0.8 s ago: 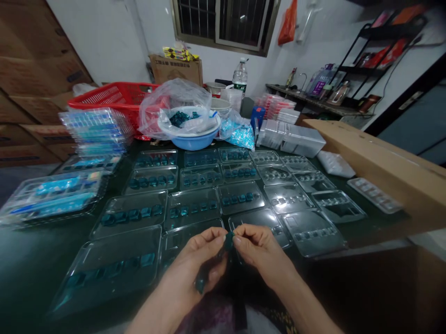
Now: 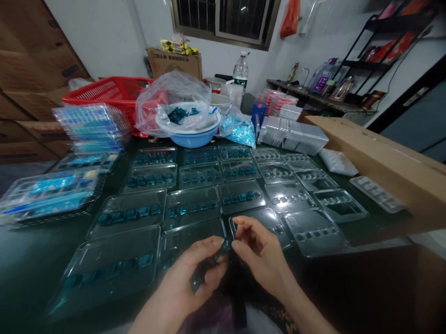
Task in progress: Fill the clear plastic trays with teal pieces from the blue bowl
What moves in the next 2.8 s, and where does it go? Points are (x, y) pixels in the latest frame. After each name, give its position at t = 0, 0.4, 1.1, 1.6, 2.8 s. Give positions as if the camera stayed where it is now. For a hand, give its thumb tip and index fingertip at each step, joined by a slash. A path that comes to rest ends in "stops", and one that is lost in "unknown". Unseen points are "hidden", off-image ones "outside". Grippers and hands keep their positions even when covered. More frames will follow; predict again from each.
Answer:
small teal plastic piece: (226, 246) (236, 240) (256, 192) stops
handful of teal pieces: (199, 276) (201, 267) (206, 253) (206, 261) (203, 274)
small teal plastic piece: hidden hidden hidden (225, 234) (227, 246)
right hand: (235, 246)/(233, 236) (241, 244)/(237, 239) (259, 194)/(255, 194) (246, 218)/(242, 209) (233, 240)/(236, 243)

